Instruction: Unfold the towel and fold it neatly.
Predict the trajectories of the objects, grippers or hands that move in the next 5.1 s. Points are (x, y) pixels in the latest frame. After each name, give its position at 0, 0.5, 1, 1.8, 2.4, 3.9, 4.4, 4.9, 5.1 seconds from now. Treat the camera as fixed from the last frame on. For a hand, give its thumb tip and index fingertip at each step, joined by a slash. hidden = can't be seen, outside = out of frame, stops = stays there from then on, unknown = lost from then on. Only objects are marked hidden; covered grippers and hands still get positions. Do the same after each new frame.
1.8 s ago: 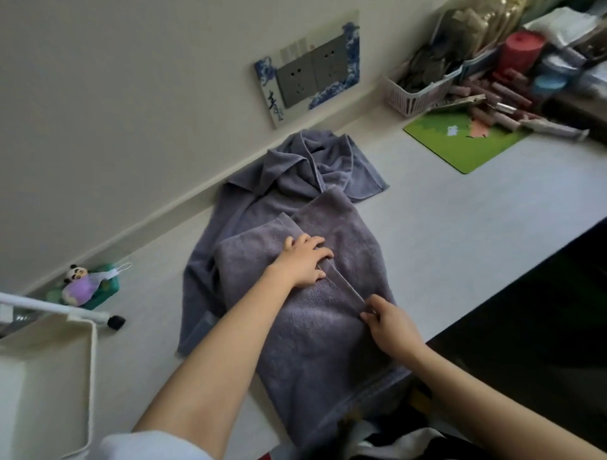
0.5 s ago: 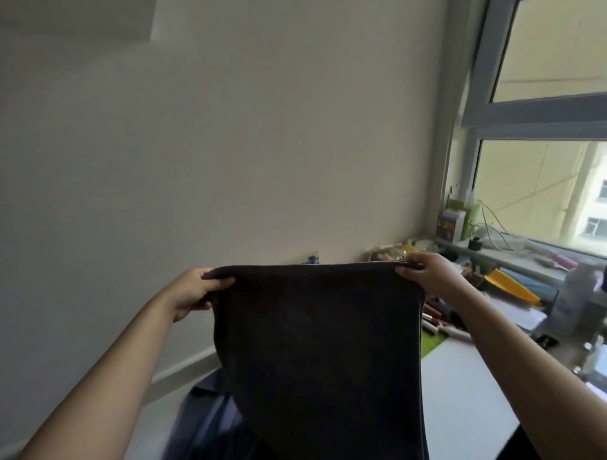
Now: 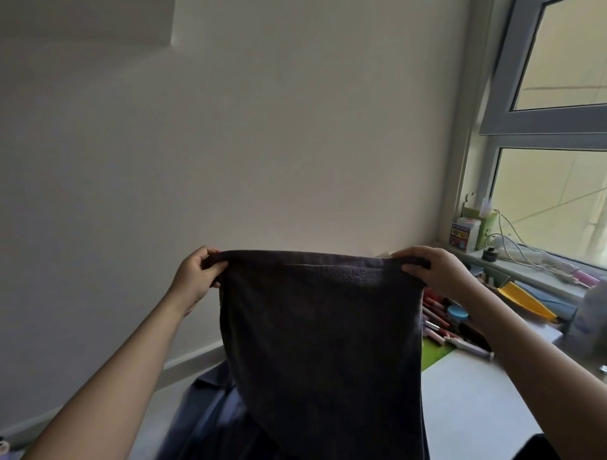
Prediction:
purple-gray towel: (324, 351) (323, 361) (330, 341) (353, 253) (356, 404) (336, 402) (358, 381) (392, 390) (403, 399)
left hand: (225, 261)/(224, 258) (226, 263)/(226, 260) (235, 247)/(228, 249) (242, 195)/(241, 200) (254, 354)/(252, 355) (291, 360)/(284, 367) (309, 362)/(305, 349) (394, 360)/(368, 338) (415, 363)/(389, 343)
right hand: (403, 269)/(392, 258) (409, 276)/(404, 270) (412, 246)/(412, 244) (473, 199)/(470, 194) (438, 347)/(435, 346) (377, 356)/(378, 345) (338, 352)/(338, 348) (432, 409)/(401, 406) (465, 387)/(432, 390)

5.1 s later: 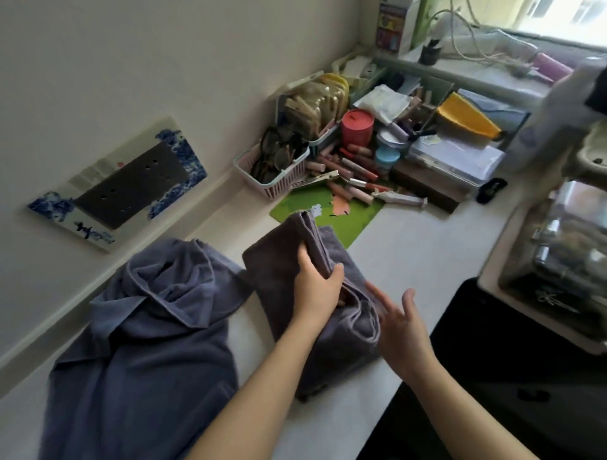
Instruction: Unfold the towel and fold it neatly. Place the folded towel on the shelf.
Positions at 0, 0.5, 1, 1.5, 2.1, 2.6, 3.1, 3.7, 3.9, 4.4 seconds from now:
purple-gray towel: (327, 313) (325, 302) (330, 303) (336, 323) (310, 351) outside outside outside outside outside
left hand: (338, 263)/(302, 241) (310, 305)/(301, 283) (324, 291)/(311, 269) (291, 295)/(270, 291) (242, 352)/(242, 366) outside outside unknown
right hand: (401, 280)/(361, 283) (372, 312)/(366, 294) (351, 308)/(355, 295) (368, 272)/(381, 263) (349, 303)/(367, 303) (118, 429)/(137, 386) outside outside outside outside

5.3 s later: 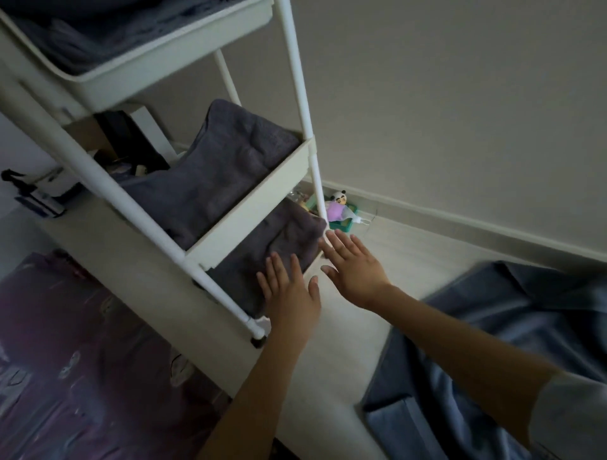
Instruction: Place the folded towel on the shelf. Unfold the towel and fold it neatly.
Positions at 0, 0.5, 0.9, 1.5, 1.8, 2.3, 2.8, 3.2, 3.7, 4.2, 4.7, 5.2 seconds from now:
blue-gray towel: (493, 332) (493, 332) (493, 332) outside (541, 447) (506, 415) (517, 407) (512, 401) (518, 413) (527, 430) (508, 416) (513, 422)
left hand: (312, 272)/(291, 249) (444, 386)/(428, 356) outside/(445, 420) outside/(424, 426) (422, 407)/(403, 372) (396, 375)/(406, 332) (401, 355)/(401, 324) (375, 282)/(368, 259) (355, 352)/(353, 333) (339, 355)/(339, 335) (325, 360)/(321, 328) (341, 379)/(338, 344)
right hand: (320, 264)/(320, 235) (459, 395)/(465, 384) outside/(515, 453) outside outside (516, 386)/(541, 369) (491, 408)/(531, 400) (498, 405)/(545, 404) (452, 448)/(456, 416) (459, 441)/(473, 413) (432, 427)/(450, 397) (421, 444)/(449, 408)

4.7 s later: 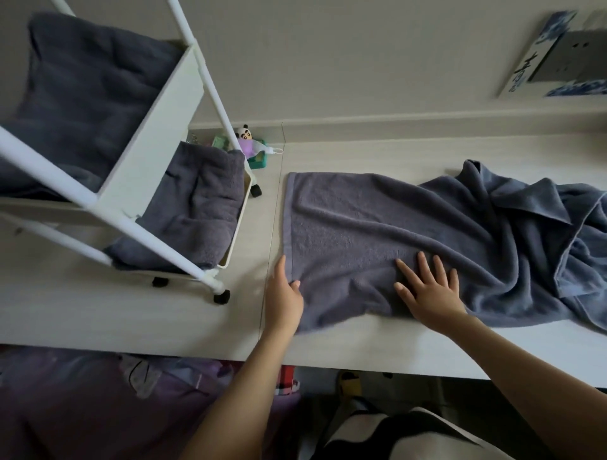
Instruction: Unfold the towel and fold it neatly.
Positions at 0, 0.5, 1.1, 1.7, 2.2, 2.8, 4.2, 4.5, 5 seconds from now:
blue-gray towel: (441, 245) (443, 251) (443, 251) (455, 234) (489, 232) (595, 244) outside outside outside
left hand: (295, 278)/(280, 255) (315, 286)/(300, 263) (462, 244)/(440, 227) (584, 234)/(587, 204) outside outside outside outside outside
right hand: (397, 281)/(400, 256) (394, 296)/(402, 264) (541, 277)/(553, 266) (579, 282)/(571, 273) outside outside outside outside outside

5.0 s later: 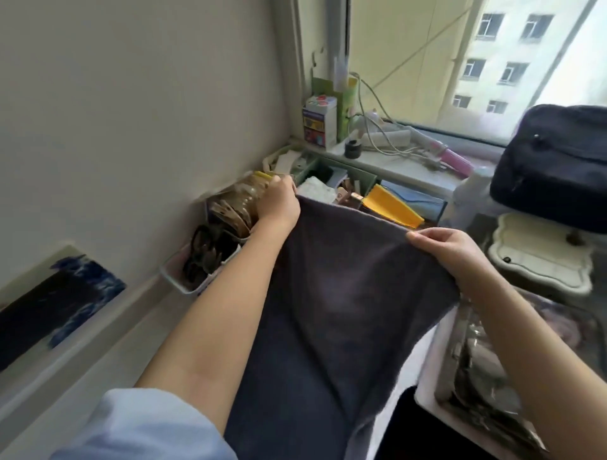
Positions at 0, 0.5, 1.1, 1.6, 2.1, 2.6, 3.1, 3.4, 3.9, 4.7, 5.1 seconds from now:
blue-gray towel: (327, 332) (305, 399) outside outside outside outside outside outside outside outside outside
left hand: (286, 191)/(291, 190) (268, 250)/(271, 246) outside outside outside outside outside outside outside unknown
right hand: (403, 232)/(403, 240) (364, 275)/(371, 288) outside outside outside outside outside outside outside outside outside

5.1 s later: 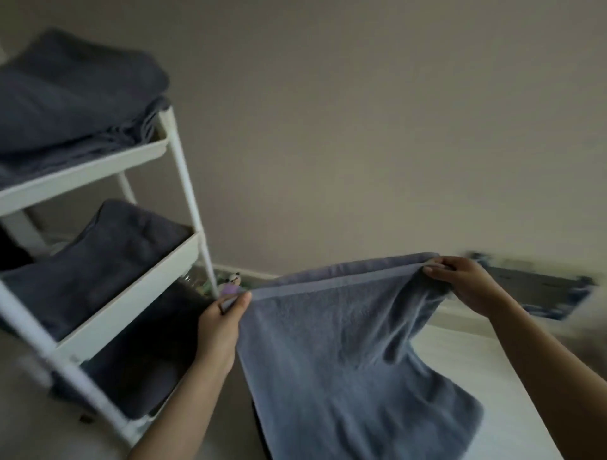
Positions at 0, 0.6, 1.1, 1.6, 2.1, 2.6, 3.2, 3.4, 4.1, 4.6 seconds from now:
blue-gray towel: (351, 365) (510, 335) (526, 347) (529, 324) (504, 323) (511, 260) outside outside outside outside
left hand: (248, 294)/(252, 295) (366, 168)/(369, 175) (388, 175)/(388, 182) (379, 154)/(380, 160) (370, 182)/(373, 168) (401, 99)/(395, 96) (365, 395)/(363, 393) outside (356, 391)/(353, 391) (353, 371)/(348, 375)
right hand: (419, 267)/(422, 271) outside outside outside outside outside outside outside (555, 451)/outside (530, 417)/(532, 421)

